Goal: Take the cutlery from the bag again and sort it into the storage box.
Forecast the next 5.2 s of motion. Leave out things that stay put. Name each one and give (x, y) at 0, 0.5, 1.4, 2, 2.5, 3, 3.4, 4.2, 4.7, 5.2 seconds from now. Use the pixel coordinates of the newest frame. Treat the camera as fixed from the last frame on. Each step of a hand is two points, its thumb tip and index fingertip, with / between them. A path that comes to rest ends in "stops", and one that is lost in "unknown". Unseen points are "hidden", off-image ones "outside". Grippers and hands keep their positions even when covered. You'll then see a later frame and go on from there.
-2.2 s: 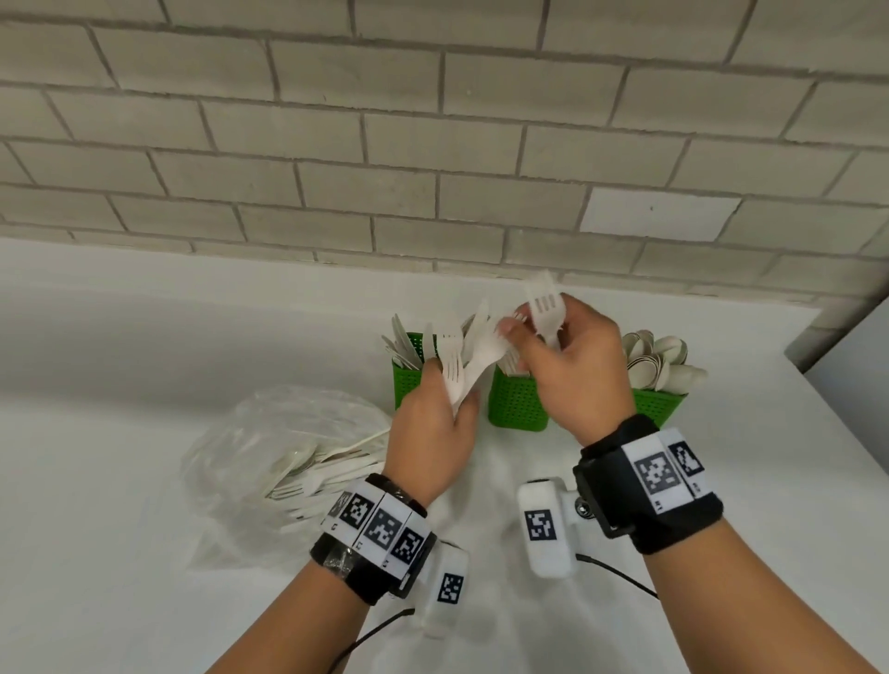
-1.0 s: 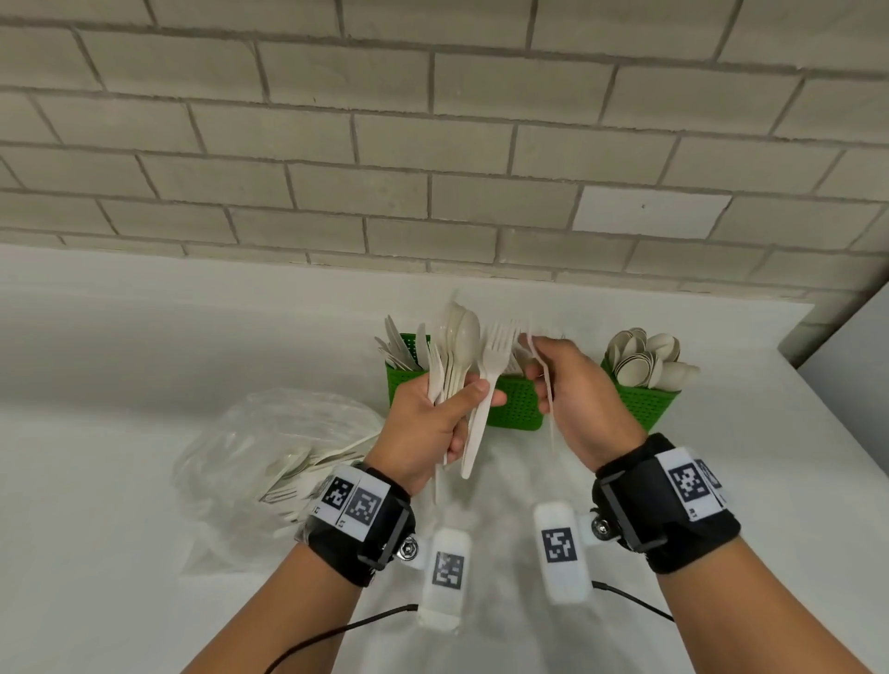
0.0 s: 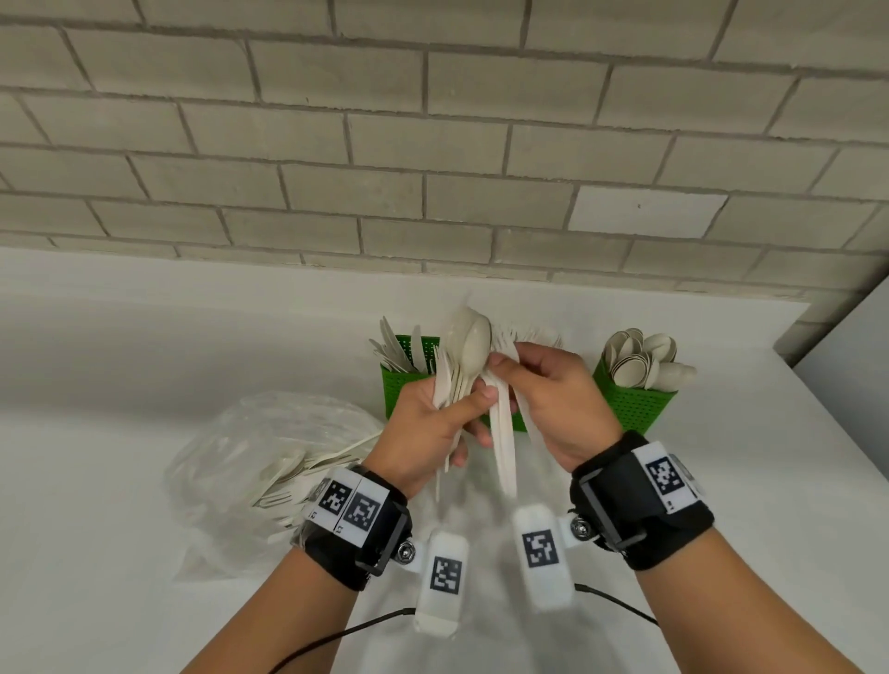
bunch of white plastic cutlery: (457, 367) (427, 374) (431, 373) (443, 347) (453, 353) (422, 353) (465, 346) (437, 345) (454, 345) (463, 375)
few white plastic forks: (504, 400) (571, 357) (546, 323) hidden hidden hidden hidden hidden hidden hidden
white plastic fork: hidden hidden hidden hidden (482, 378) (557, 316) (542, 352) (592, 285) (523, 325) (513, 337)
left hand: (491, 388)/(492, 395) (457, 383)/(470, 382) (462, 384)/(473, 385) (464, 383)/(472, 379) (460, 379)/(445, 364) (442, 378)/(440, 383) (490, 373)/(496, 379) (452, 356)/(464, 376) (462, 353)/(472, 372) (496, 397)/(479, 393)
right hand: (495, 354)/(487, 369) (586, 312)/(580, 309) (540, 299)/(541, 299) (437, 372)/(457, 375) (472, 313)/(475, 284) (548, 261)/(551, 270) (539, 304)/(535, 290) (576, 283)/(577, 283) (475, 306)/(483, 314) (482, 338)/(475, 330)

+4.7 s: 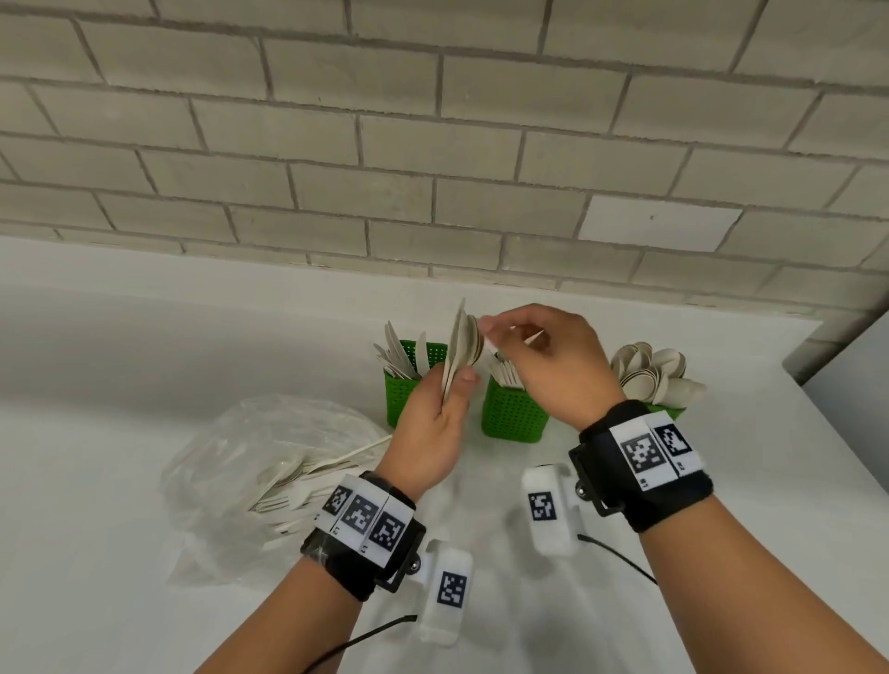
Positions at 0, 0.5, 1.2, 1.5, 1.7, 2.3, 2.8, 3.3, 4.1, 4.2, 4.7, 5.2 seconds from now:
bunch of white plastic cutlery: (460, 354) (468, 385) (405, 389) (386, 383) (389, 382) (493, 399) (567, 405) (584, 391) (571, 394) (576, 391) (566, 389) (537, 377)
white plastic knife: hidden (485, 360) (467, 308) hidden hidden hidden hidden hidden hidden hidden hidden hidden
few white plastic spoons: hidden hidden hidden hidden hidden (540, 434) (618, 443) (694, 414) (634, 419) (641, 418) (602, 440) (585, 440)
left hand: (468, 363)/(477, 382) (502, 410)/(484, 404) (411, 402)/(420, 395) (396, 396)/(409, 386) (401, 393)/(415, 388) (520, 417)/(522, 422) (592, 412)/(607, 425) (605, 396)/(625, 411) (601, 397)/(614, 418) (584, 387)/(605, 423) (571, 392)/(578, 404) (561, 392)/(558, 395)
right hand: (484, 317)/(491, 324) (489, 349)/(482, 340) (483, 285)/(476, 270) (442, 344)/(427, 340) (441, 323)/(434, 327) (549, 379)/(546, 369) (621, 387)/(623, 383) (717, 359)/(710, 349) (658, 369)/(649, 370) (666, 366)/(656, 366) (615, 380)/(605, 369) (594, 386)/(588, 370)

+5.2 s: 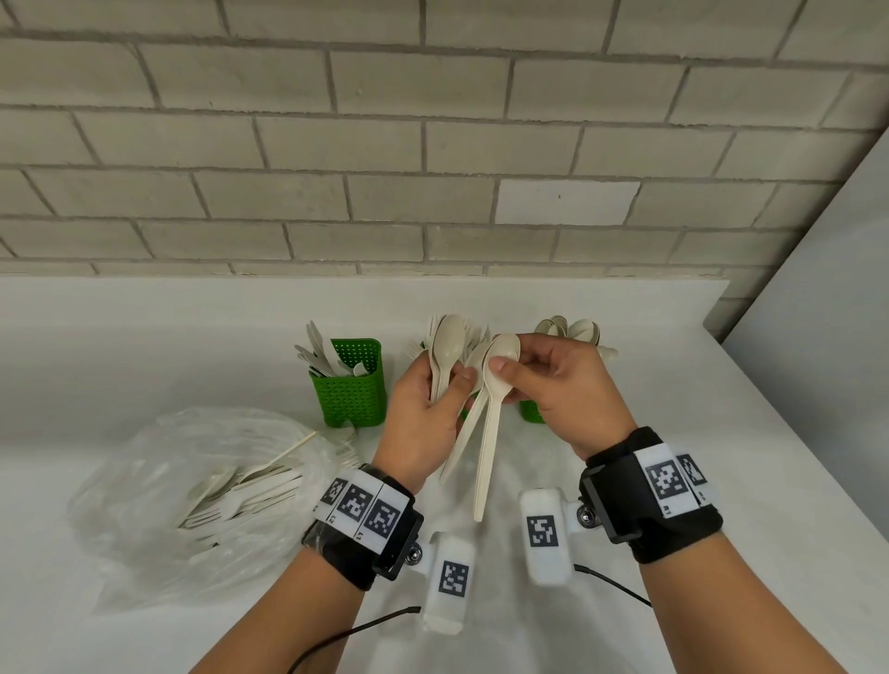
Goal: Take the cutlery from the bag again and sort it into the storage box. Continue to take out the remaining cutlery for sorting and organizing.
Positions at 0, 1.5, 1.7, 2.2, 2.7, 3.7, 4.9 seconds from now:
few white plastic spoons: (492, 413) (577, 317) (607, 272) (604, 274) hidden hidden hidden
left hand: (469, 370)/(468, 374) (598, 328)/(579, 334) (614, 297)/(604, 296) (620, 300)/(595, 288) (585, 371)/(572, 293) (183, 522)/(153, 460) (124, 502)/(184, 435)
right hand: (495, 361)/(489, 346) (590, 279)/(579, 277) (619, 241)/(610, 236) (624, 240)/(612, 227) (568, 328)/(558, 305) (225, 499)/(223, 473) (227, 532)/(235, 504)

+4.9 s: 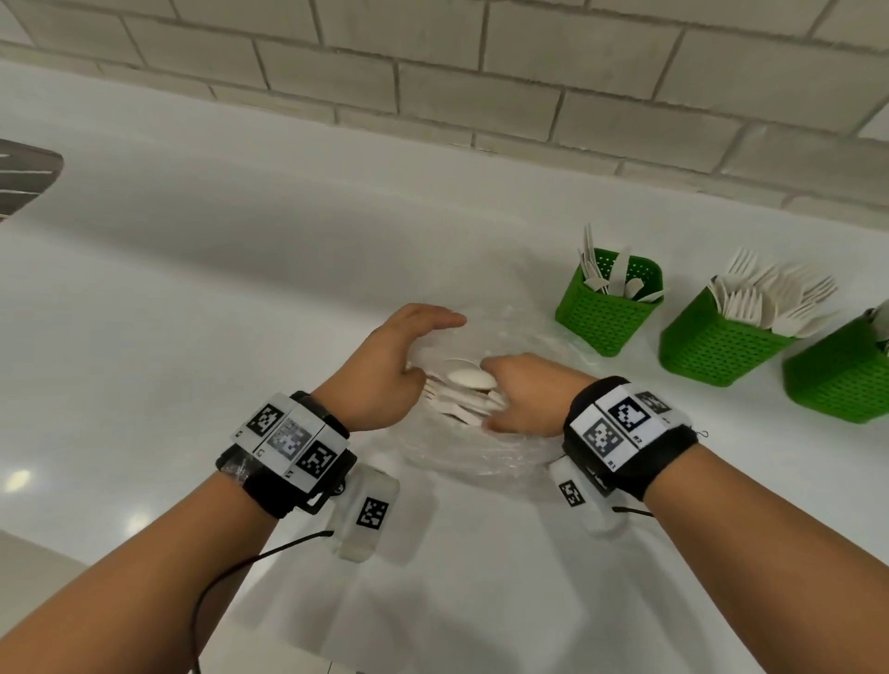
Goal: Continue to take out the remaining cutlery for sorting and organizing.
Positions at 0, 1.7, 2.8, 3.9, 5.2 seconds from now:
handful of mixed white cutlery: (465, 392) (746, 314) (791, 377) (770, 405) (726, 423)
bunch of white spoons and forks: hidden hidden hidden (875, 390) (852, 371)
left hand: (401, 370)/(461, 320) (794, 350)/(792, 325) (829, 358)/(845, 352) (813, 425)/(828, 419) (769, 428)/(770, 430)
right hand: (480, 425)/(483, 399) (659, 366)/(664, 317) (832, 448)/(805, 436) (854, 380)/(841, 373) (792, 381)/(791, 399)

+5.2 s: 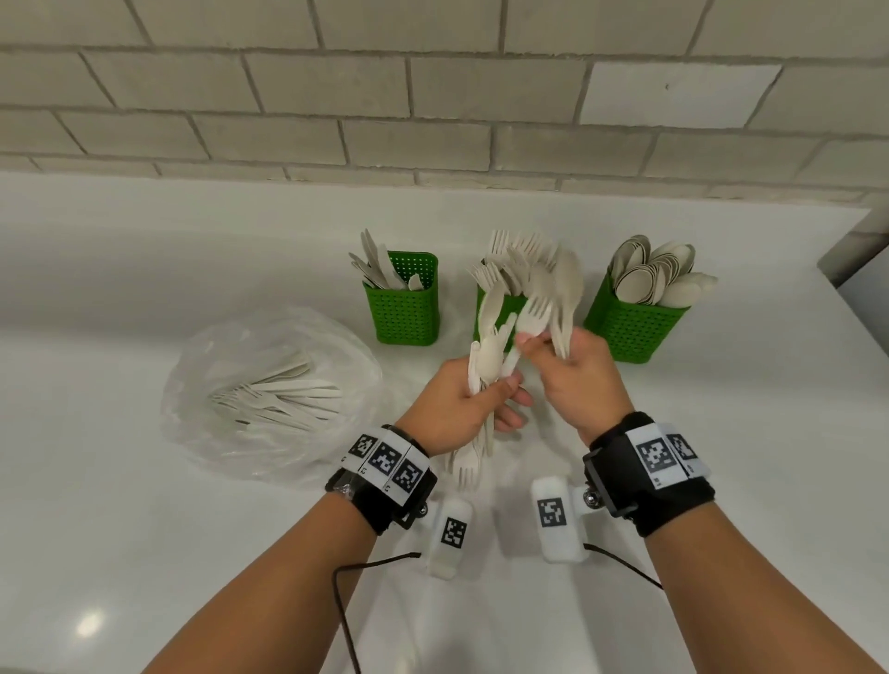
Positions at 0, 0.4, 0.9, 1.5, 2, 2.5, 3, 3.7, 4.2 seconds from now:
handful of mixed white cutlery: (483, 382) (469, 375) (469, 392) (458, 366) (452, 367) (443, 365) (439, 360) (414, 349) (428, 364)
bunch of white spoons and forks: (561, 317) (539, 333) (541, 332) (526, 332) (565, 330) (598, 293) (525, 312) (510, 323) (520, 294)
left hand: (516, 379)/(522, 381) (498, 370)/(512, 371) (499, 379)/(510, 380) (484, 356)/(498, 357) (477, 346)/(495, 353) (467, 369)/(468, 388) (466, 357)/(474, 367) (446, 335)/(460, 342) (463, 347)/(474, 357)
right hand: (523, 334)/(525, 350) (500, 349)/(528, 368) (501, 347)/(505, 362) (499, 335)/(501, 355) (555, 285)/(507, 304) (549, 309)/(554, 311) (498, 328)/(510, 357) (483, 340)/(499, 372) (485, 309)/(488, 328)

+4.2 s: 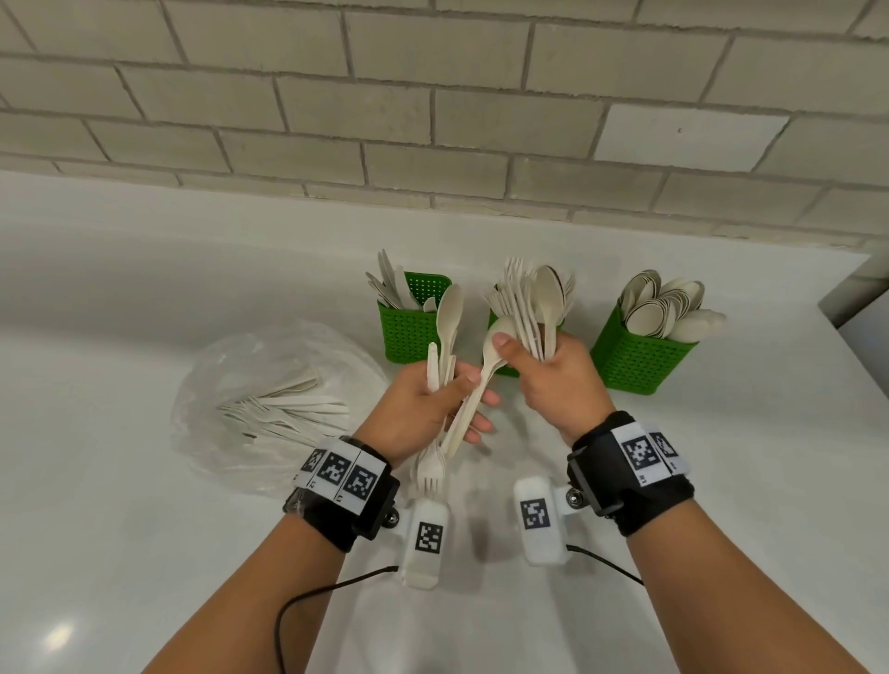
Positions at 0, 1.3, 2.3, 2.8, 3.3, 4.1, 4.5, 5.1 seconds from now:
handful of mixed white cutlery: (440, 386) (435, 380) (454, 392) (419, 376) (406, 354) (464, 379) (490, 370) (460, 337)
bunch of white spoons and forks: (535, 322) (536, 341) (555, 308) (563, 330) (494, 355) (543, 350) (548, 328) (525, 331)
left hand: (476, 372)/(485, 382) (456, 360)/(461, 356) (489, 365)/(503, 395) (418, 304)/(455, 321) (384, 282)/(406, 317) (453, 380)/(441, 341) (497, 388)/(483, 402) (481, 316)/(500, 367)
right hand: (499, 335)/(501, 353) (541, 317)/(509, 377) (503, 318)/(513, 340) (527, 318)/(521, 326) (455, 385)/(462, 384) (505, 401)/(517, 399) (505, 367)/(513, 366) (492, 339)/(483, 365)

